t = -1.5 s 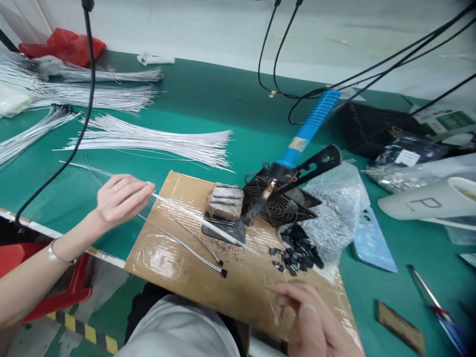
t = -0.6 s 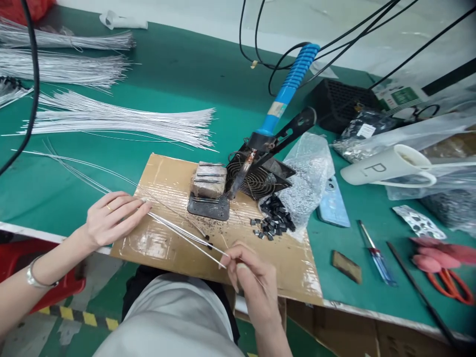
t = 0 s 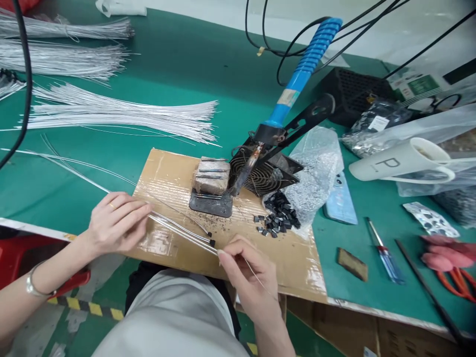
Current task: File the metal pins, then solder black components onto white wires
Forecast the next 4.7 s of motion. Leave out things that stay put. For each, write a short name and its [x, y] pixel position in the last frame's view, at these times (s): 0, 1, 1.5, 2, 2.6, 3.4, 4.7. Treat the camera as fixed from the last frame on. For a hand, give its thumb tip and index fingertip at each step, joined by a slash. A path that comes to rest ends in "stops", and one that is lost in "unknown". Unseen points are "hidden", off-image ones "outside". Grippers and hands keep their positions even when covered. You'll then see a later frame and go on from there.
pair of white wires: [110, 193] [132, 207] [135, 206] stops
thin silver solder wire: [251, 270] [271, 250] [259, 254] [251, 241] stops
left hand: [146, 217]/[159, 214] [212, 222]/[209, 229] [213, 223]/[212, 229] [214, 223]/[212, 231] [214, 225]/[210, 234] [215, 229]/[209, 240] [211, 226]/[210, 233]
right hand: [220, 249]/[223, 269] [259, 243]/[225, 266] [263, 246]/[219, 262] [227, 227]/[218, 224] [223, 228]/[219, 228] [226, 229]/[220, 236] [227, 224]/[221, 231]

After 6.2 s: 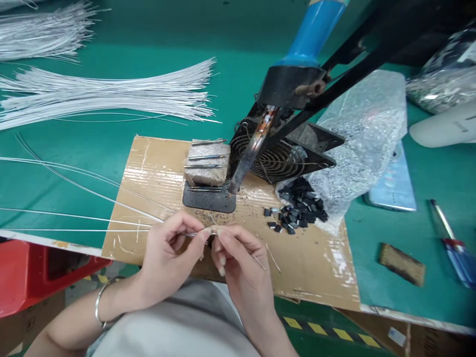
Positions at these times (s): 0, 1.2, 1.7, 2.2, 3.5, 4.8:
thin silver solder wire: [251, 256] [253, 252] [250, 259] [249, 256] [253, 257] [325, 266]
left hand: [206, 230]/[203, 240] [207, 231]/[203, 242] [207, 230]/[203, 238] [204, 235]/[203, 243] [205, 232]/[204, 239] [202, 225]/[203, 229]
right hand: [219, 230]/[213, 239] [235, 231]/[215, 227] [220, 238]/[213, 234] [216, 237]/[213, 239] [220, 235]/[215, 238] [277, 225]/[279, 220]

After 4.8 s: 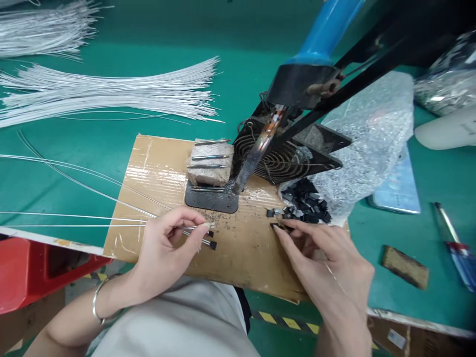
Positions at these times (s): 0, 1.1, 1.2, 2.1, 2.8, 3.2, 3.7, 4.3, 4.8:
pair of white wires: [100, 221] [105, 217] [106, 216] [111, 208] [117, 204] [119, 201] stops
thin silver solder wire: [329, 269] [319, 273] [324, 274] [286, 249] [287, 253] [275, 252] [274, 253] [274, 255] [273, 258]
small black component: [277, 226] hidden hidden [244, 225] [240, 227] [231, 225] stops
left hand: [205, 225]/[206, 229] [204, 225]/[207, 230] [204, 225]/[208, 229] [209, 220]/[211, 224] [217, 221]/[220, 229] [221, 222]/[223, 231] stops
right hand: [280, 226]/[283, 221] [271, 227]/[275, 227] [269, 228]/[274, 228] [243, 218]/[245, 221] [241, 217]/[238, 219] [231, 217]/[229, 221] [231, 218]/[229, 222] [232, 219]/[230, 223] [241, 218]/[231, 218]

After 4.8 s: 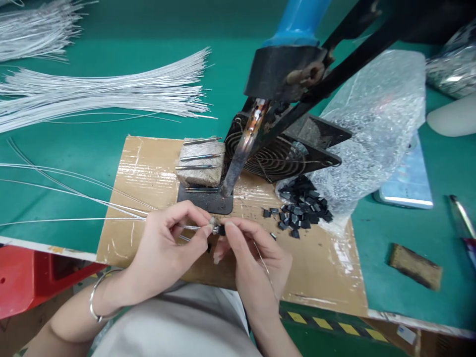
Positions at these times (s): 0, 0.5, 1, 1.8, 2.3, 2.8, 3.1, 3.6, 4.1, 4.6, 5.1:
pair of white wires: [100, 210] [98, 208] [98, 206] [106, 192] [104, 192] [103, 192] [103, 191] stops
thin silver solder wire: [265, 265] [274, 266] [265, 266] [267, 252] [270, 250] [271, 250] [271, 251] [270, 252] [271, 253] [269, 252] [266, 253]
small black component: [222, 230] [219, 220] [220, 214] [222, 204] stops
left hand: [211, 226]/[213, 235] [208, 220]/[209, 225] [209, 214]/[210, 219] [211, 204]/[212, 209] [212, 201]/[213, 205] stops
right hand: [231, 222]/[221, 221] [256, 233]/[247, 247] [236, 238]/[242, 246] [241, 218]/[245, 234] [245, 214]/[248, 231] [245, 212]/[248, 230] [245, 213]/[247, 231] [244, 213]/[247, 231] [243, 215]/[246, 231] stops

